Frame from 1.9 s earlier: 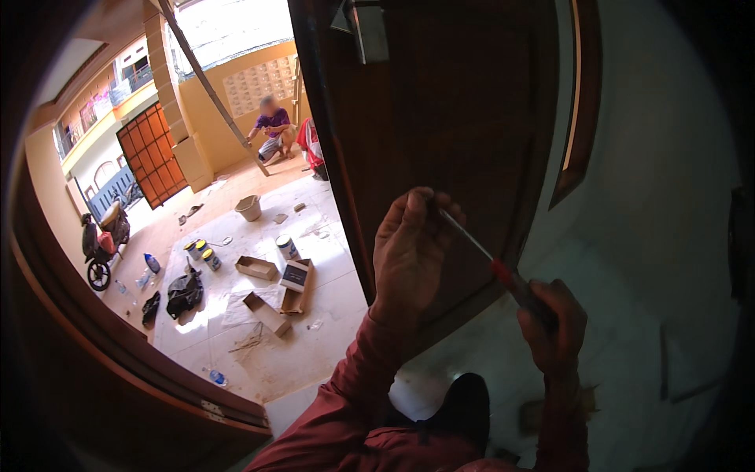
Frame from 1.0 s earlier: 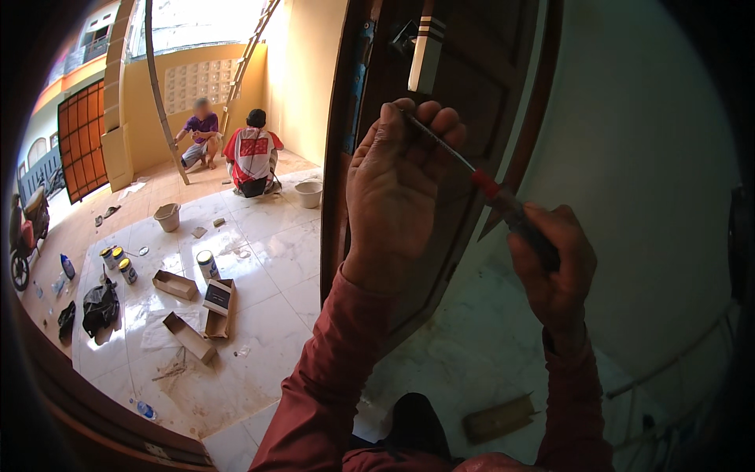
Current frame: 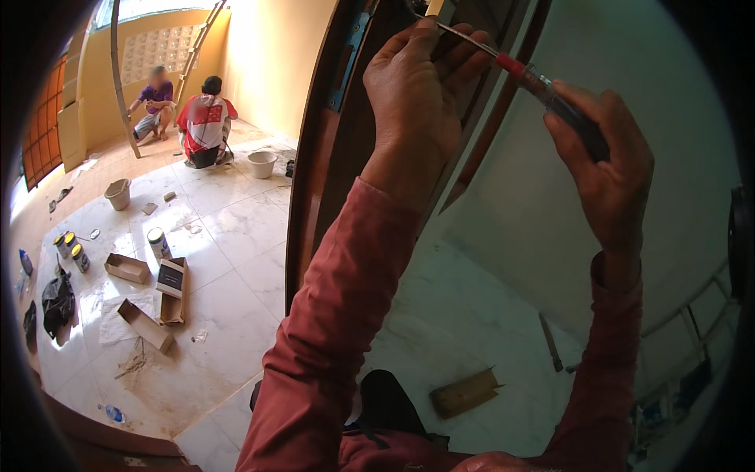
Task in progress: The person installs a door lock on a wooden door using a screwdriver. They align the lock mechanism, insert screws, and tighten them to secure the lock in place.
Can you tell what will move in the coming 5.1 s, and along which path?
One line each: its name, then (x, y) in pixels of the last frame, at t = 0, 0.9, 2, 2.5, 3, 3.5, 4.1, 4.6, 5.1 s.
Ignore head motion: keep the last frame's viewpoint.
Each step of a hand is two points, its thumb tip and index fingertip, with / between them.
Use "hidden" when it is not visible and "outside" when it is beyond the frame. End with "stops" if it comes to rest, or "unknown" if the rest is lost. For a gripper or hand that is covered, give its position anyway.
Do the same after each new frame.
screwdriver with red collar and dark handle: (514, 67) (434, 46) hidden hidden hidden hidden outside outside outside
left hand: (422, 21)/(441, 23) (392, 71)/(406, 72) (386, 3)/outside outside outside outside (389, 6)/(402, 2) (388, 6)/outside (387, 4)/outside
right hand: (557, 122)/(560, 92) (412, 81)/(414, 57) outside outside outside outside outside/(470, 3) outside/(468, 7) outside/(463, 1)

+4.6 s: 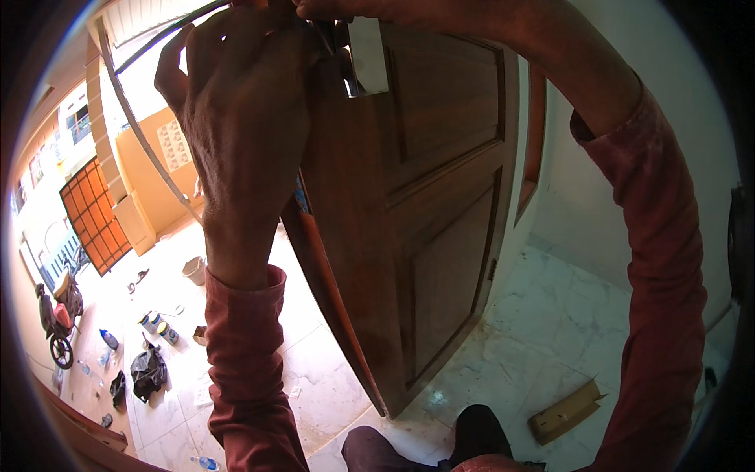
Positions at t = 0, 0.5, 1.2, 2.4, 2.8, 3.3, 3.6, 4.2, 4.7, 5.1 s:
screwdriver with red collar and dark handle: (245, 2) (260, 1) outside (255, 7) (257, 10) (250, 10) outside hidden hidden hidden
left hand: (296, 56)/(294, 41) (297, 53)/(297, 37) (290, 53)/(294, 36) (288, 62)/(270, 38) (291, 60)/(266, 35) (309, 56)/(283, 35) (308, 49)/(289, 35) unknown
right hand: outside/(357, 0) outside (324, 7)/(383, 11) outside outside/(367, 16) (264, 15)/(303, 5) (438, 7)/outside outside (190, 8)/outside (251, 35)/outside

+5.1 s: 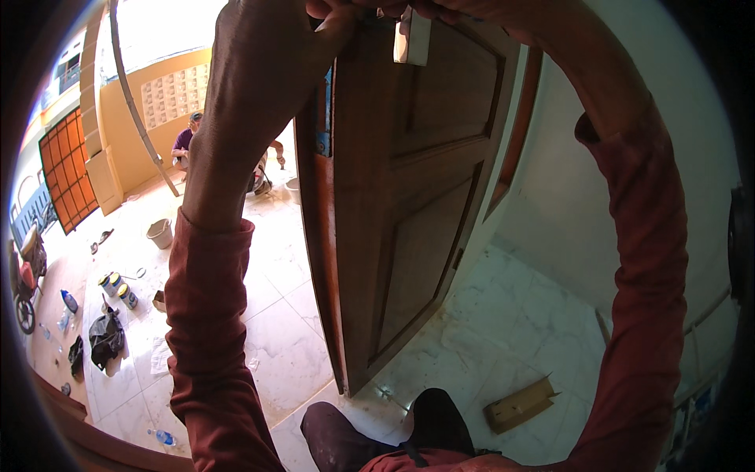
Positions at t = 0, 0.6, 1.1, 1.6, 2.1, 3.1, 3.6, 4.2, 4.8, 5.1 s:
screwdriver with red collar and dark handle: hidden hidden hidden (559, 74) (547, 156) (567, 183) (571, 191) (558, 189) (546, 210) (539, 152)
left hand: (350, 9)/outside (337, 1)/outside outside (329, 5)/outside (350, 6)/outside (341, 6)/outside (328, 5)/outside (325, 16)/(362, 6) (397, 95)/(393, 54) (480, 172)/(450, 93)
right hand: outside outside outside (524, 93)/(526, 88) (521, 160)/(521, 161) (545, 181)/(542, 182) (551, 189)/(548, 190) (539, 188)/(535, 186) (530, 237)/(534, 226) (500, 174)/(503, 156)

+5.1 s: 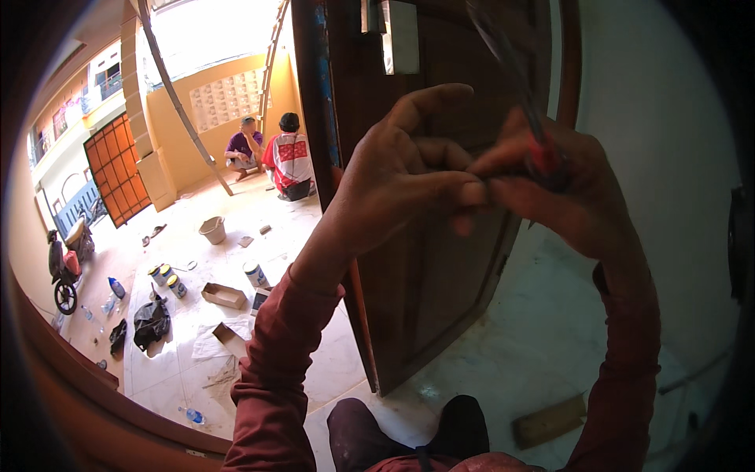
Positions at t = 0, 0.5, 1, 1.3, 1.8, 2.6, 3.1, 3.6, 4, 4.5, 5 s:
screwdriver with red collar and dark handle: (543, 156) (469, 109) (348, 53) (293, 39) (316, 24) (356, 3) (343, 7) (368, 2) (439, 21) (537, 73) (470, 10)
left hand: (477, 181)/(453, 99) (409, 152)/(392, 130) (325, 49)/(306, 35) (334, 31)/(321, 13) (335, 28)/(323, 10) (361, 30)/(351, 14) (345, 23)/(337, 5) (351, 24)/(348, 9) (341, 30)/(341, 18) (355, 35)/(353, 28) (350, 28)/(346, 9)
right hand: (500, 182)/(503, 162) (436, 144)/(435, 131) (338, 19)/(371, 6) (296, 22)/(352, 13) (323, 25)/(361, 11) (346, 19)/(359, 6) (343, 12)/(377, 5) (370, 11)/outside outside (570, 68)/(542, 18) (567, 76)/(536, 17)

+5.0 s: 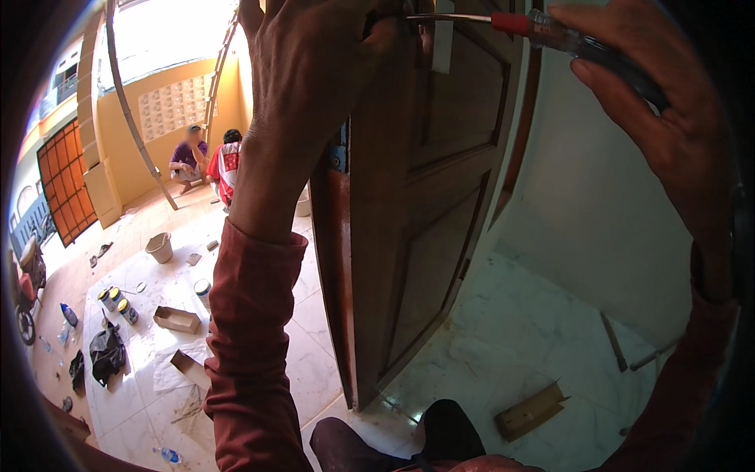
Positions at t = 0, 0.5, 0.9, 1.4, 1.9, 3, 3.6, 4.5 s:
screwdriver with red collar and dark handle: (519, 25) (513, 21) (514, 16) (507, 13) (508, 12) (497, 15) outside (500, 7)
left hand: (380, 14)/outside (375, 18)/outside (377, 15)/outside (367, 15)/outside (375, 11)/outside (448, 6)/(502, 21) outside outside
right hand: (602, 104)/(577, 45) (597, 103)/(573, 44) (590, 105)/(569, 47) (586, 107)/(566, 50) (582, 106)/(564, 45) (580, 80)/(553, 16) (546, 8)/(552, 10) (577, 11)/outside

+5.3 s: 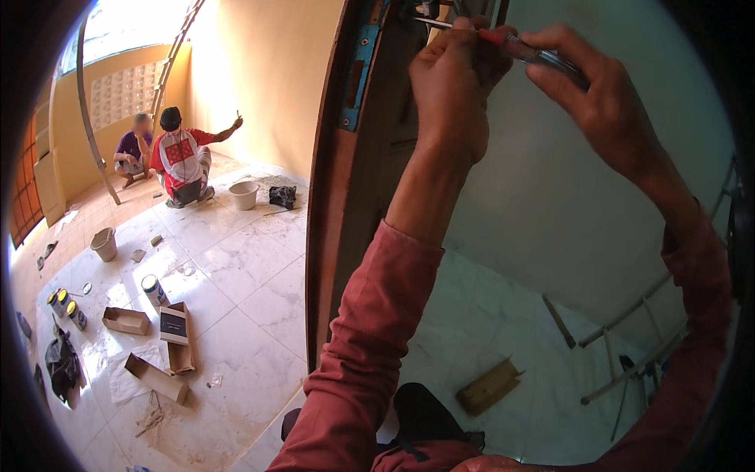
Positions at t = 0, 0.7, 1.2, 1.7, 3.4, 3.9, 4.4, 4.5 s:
left hand: (448, 17)/(489, 27) (456, 16)/(488, 20) (461, 8)/(511, 40) (470, 18)/(513, 53) (478, 18)/(508, 33) (461, 28)/(507, 39) (465, 9)/(513, 29) (466, 16)/(510, 34)
right hand: (532, 58)/(513, 21) (541, 57)/(526, 52) (577, 86)/(553, 43) (573, 92)/(549, 50) (562, 83)/(526, 47) (572, 72)/(530, 55) (534, 62)/(505, 28) (518, 48)/(495, 12)

